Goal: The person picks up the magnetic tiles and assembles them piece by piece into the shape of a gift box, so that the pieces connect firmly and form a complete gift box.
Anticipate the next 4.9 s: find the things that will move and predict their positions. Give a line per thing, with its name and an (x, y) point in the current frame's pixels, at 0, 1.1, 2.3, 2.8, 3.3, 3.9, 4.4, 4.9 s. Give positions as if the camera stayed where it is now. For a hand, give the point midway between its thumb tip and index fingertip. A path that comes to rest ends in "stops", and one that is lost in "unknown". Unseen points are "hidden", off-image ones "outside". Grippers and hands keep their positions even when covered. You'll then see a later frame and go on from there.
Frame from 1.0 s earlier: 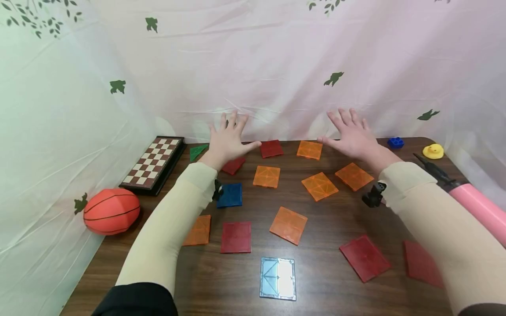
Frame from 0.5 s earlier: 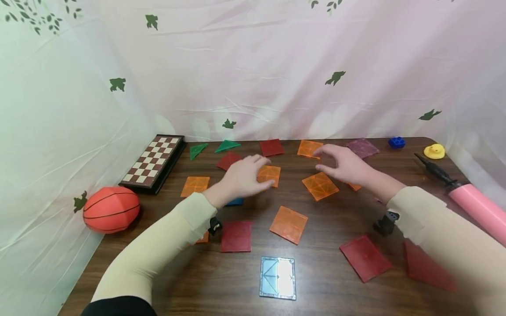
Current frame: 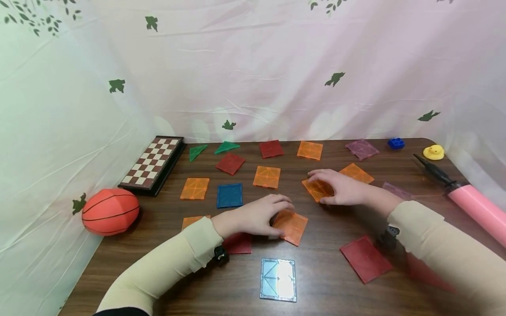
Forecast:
orange square magnetic tile: (290, 226) (288, 216) stops
orange square magnetic tile: (319, 188) (321, 208) (317, 214) stops
orange square magnetic tile: (356, 176) (356, 176) (350, 176) (349, 176) (322, 179) (310, 185) (308, 189) (306, 187)
right hand: (319, 192) (321, 214) (344, 175) (351, 176) (324, 181) (311, 188) (309, 190) (310, 207)

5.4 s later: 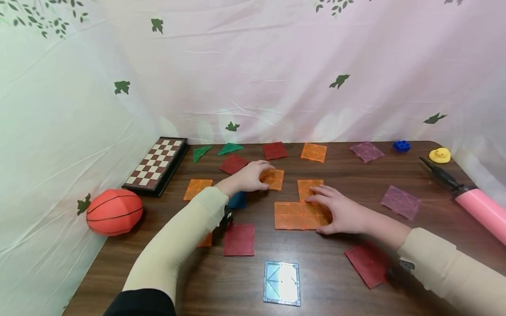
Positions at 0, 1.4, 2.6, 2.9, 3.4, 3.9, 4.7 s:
orange square magnetic tile: (271, 179) (285, 190) stops
purple square magnetic tile: (401, 203) (401, 203) (391, 199) (367, 194) (340, 188) (336, 189) (336, 188)
left hand: (277, 178) (292, 191) (303, 215) stops
right hand: (316, 217) (312, 215) (393, 203) (369, 199) (343, 194) (338, 195) (350, 203)

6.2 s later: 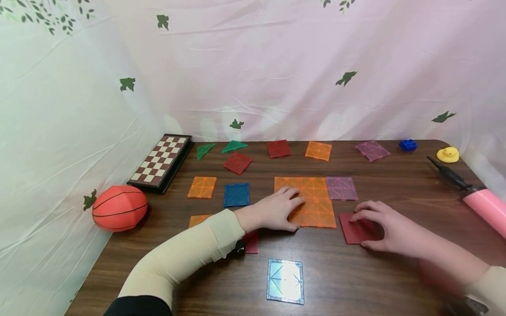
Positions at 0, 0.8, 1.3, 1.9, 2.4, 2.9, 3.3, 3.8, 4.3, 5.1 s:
red square magnetic tile: (358, 228) (348, 212) stops
red square magnetic tile: (250, 241) (250, 241) (250, 241) (247, 236) (256, 218) (260, 211) (264, 209) stops
dark blue square magnetic tile: (237, 195) (237, 195) (237, 195) (237, 195) (237, 195) (237, 195) (237, 195) (239, 188) (248, 186) (263, 184)
left hand: (307, 214) (307, 214) (279, 206) (256, 243) (265, 225) (269, 219) (272, 216) (245, 192) (250, 190) (265, 187)
right hand: (361, 237) (347, 219) (339, 215) stops

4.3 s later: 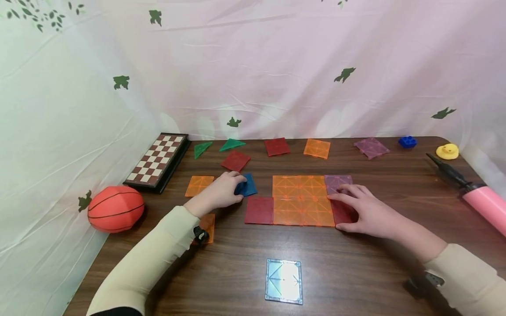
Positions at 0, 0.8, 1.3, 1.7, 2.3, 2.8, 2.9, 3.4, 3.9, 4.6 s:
dark blue square magnetic tile: (245, 185) (260, 183) stops
orange square magnetic tile: (317, 148) (317, 148) (317, 148) (317, 148) (317, 148) (314, 149) (314, 151) (311, 162) (310, 166) (308, 165)
left hand: (248, 189) (263, 186) (269, 193) (280, 210) stops

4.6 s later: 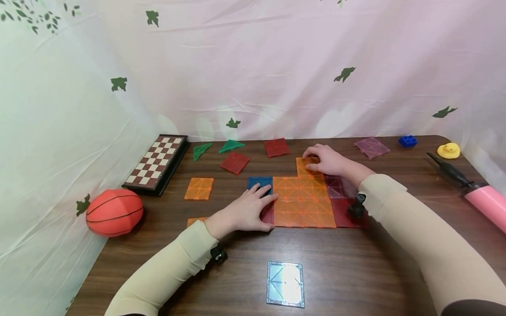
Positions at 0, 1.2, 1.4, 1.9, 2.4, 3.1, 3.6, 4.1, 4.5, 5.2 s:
red square magnetic tile: (277, 147) (281, 157) (284, 160) (286, 165) stops
light blue square magnetic tile: (285, 284) (285, 284) (285, 284) (285, 284) (285, 284) (285, 284) (290, 285) (315, 265) (327, 252) (326, 247)
right hand: (309, 163) (286, 162) (287, 164) (290, 169) (297, 172) (342, 205) (348, 213) stops

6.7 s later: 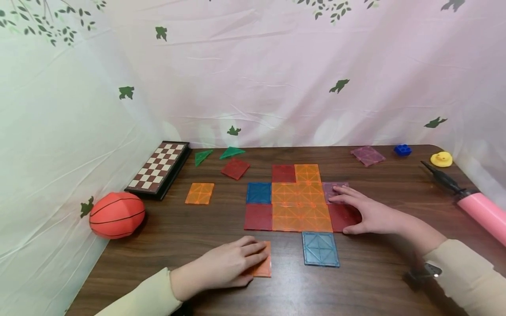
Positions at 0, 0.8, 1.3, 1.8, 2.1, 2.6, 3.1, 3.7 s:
orange square magnetic tile: (257, 259) (286, 253) (292, 250) stops
left hand: (266, 267) (297, 262) (305, 255) (316, 252) stops
right hand: (342, 217) (341, 217) (341, 217) (349, 208) (350, 206) (353, 193) (349, 190) (350, 187)

